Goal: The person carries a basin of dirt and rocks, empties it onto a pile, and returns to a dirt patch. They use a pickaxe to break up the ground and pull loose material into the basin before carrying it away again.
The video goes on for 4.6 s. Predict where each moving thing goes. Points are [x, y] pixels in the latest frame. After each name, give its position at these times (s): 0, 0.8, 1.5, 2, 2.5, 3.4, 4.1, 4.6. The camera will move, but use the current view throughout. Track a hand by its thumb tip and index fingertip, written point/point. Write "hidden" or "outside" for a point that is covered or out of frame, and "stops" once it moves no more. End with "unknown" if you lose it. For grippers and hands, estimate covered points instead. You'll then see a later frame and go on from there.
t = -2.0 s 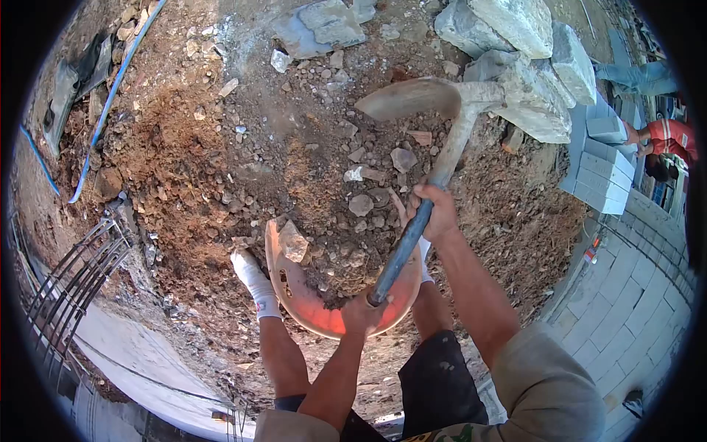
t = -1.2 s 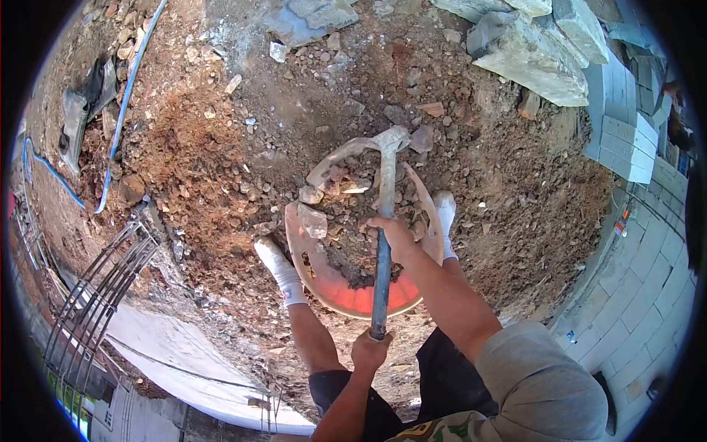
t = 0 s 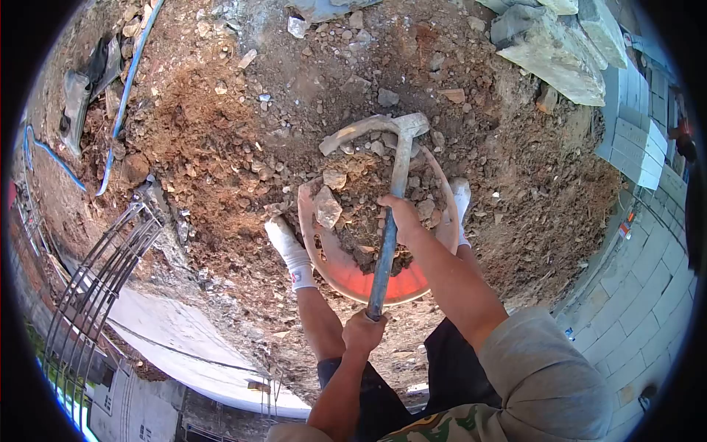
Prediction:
pickaxe (hoe) with blue-grey metal handle: [398, 188] [431, 204] [259, 199] [372, 169] [396, 237] [410, 157] [398, 280] [371, 225]
left hand: [388, 316]/[373, 317] [459, 317]/[453, 314] [350, 260]/[352, 268] [438, 274]/[432, 282] [371, 359]/[360, 360] [399, 277]/[385, 278] [354, 390]/[345, 383] [343, 336]/[336, 326]
right hand: [380, 199]/[380, 202] [410, 248]/[414, 246] [250, 205]/[257, 202] [357, 173]/[361, 174] [378, 242]/[380, 247] [397, 148]/[398, 154] [377, 290]/[378, 293] [342, 236]/[346, 238]

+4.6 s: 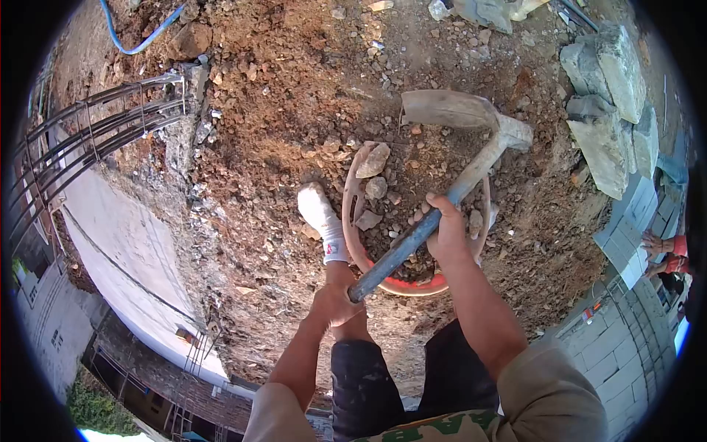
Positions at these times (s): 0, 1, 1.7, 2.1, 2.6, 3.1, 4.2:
pickaxe (hoe) with blue-grey metal handle: [451, 201] [315, 204] [449, 209] [459, 279] [553, 185] [444, 175] [565, 256]
left hand: [361, 308]/[351, 296] [356, 317]/[351, 318] [440, 338]/[424, 336] [436, 377]/[428, 372] [482, 205]/[476, 191] [383, 274]/[369, 265] [509, 274]/[496, 267]
right hand: [429, 198]/[428, 202] [296, 200]/[303, 203] [437, 216]/[437, 220] [457, 306]/[460, 304] [552, 174]/[549, 178] [433, 174]/[429, 178] [570, 245]/[568, 249]

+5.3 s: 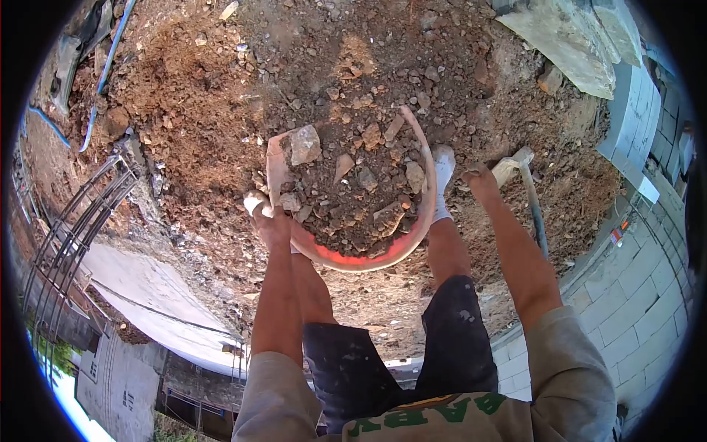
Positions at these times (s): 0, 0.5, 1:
left hand: [280, 204]/[261, 204] [281, 186]/[290, 196] [287, 211]/[293, 214]
right hand: [466, 175]/[473, 169] [426, 163]/[422, 165] [408, 188]/[408, 187]

